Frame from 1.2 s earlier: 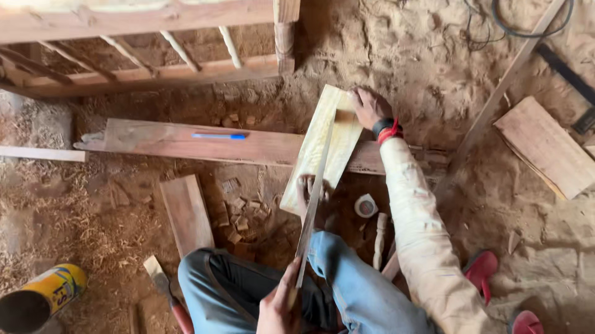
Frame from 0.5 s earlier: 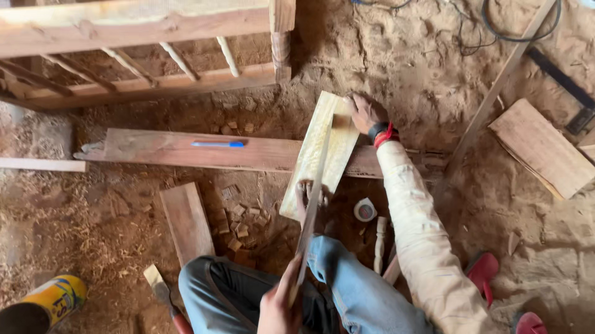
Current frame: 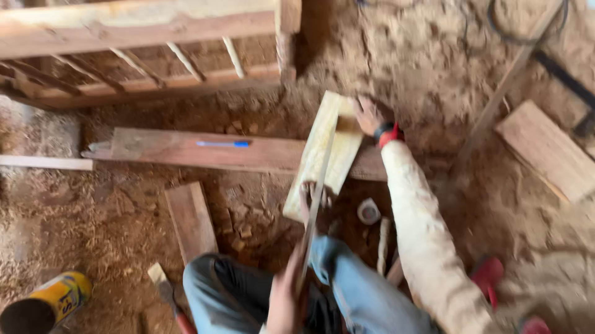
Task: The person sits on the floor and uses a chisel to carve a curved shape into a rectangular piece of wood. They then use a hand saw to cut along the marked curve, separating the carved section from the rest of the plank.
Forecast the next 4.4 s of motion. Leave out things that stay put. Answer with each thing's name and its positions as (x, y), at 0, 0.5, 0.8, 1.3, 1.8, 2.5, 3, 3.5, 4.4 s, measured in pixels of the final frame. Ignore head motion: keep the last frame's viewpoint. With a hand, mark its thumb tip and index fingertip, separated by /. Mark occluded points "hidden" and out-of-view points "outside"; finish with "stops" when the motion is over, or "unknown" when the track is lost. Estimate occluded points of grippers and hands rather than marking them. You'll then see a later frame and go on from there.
hand saw: (317, 193) (338, 124) (321, 191) (316, 209) (336, 135) (321, 193) (339, 124) (345, 105) (321, 189)
left hand: (305, 253)/(304, 223) (333, 171)/(333, 137) (306, 260)/(309, 227) (302, 276)/(303, 244) (320, 187)/(328, 167) (308, 260)/(312, 232) (335, 183)/(332, 147) (334, 154)/(339, 118) (306, 243)/(312, 217)
right hand: (347, 93)/(351, 92) (347, 92)/(354, 89) (348, 91)/(355, 85) (348, 92)/(355, 90) (351, 98)/(356, 88) (347, 96)/(355, 95) (350, 94)/(356, 91) (357, 100)/(357, 93) (349, 97)/(357, 89)

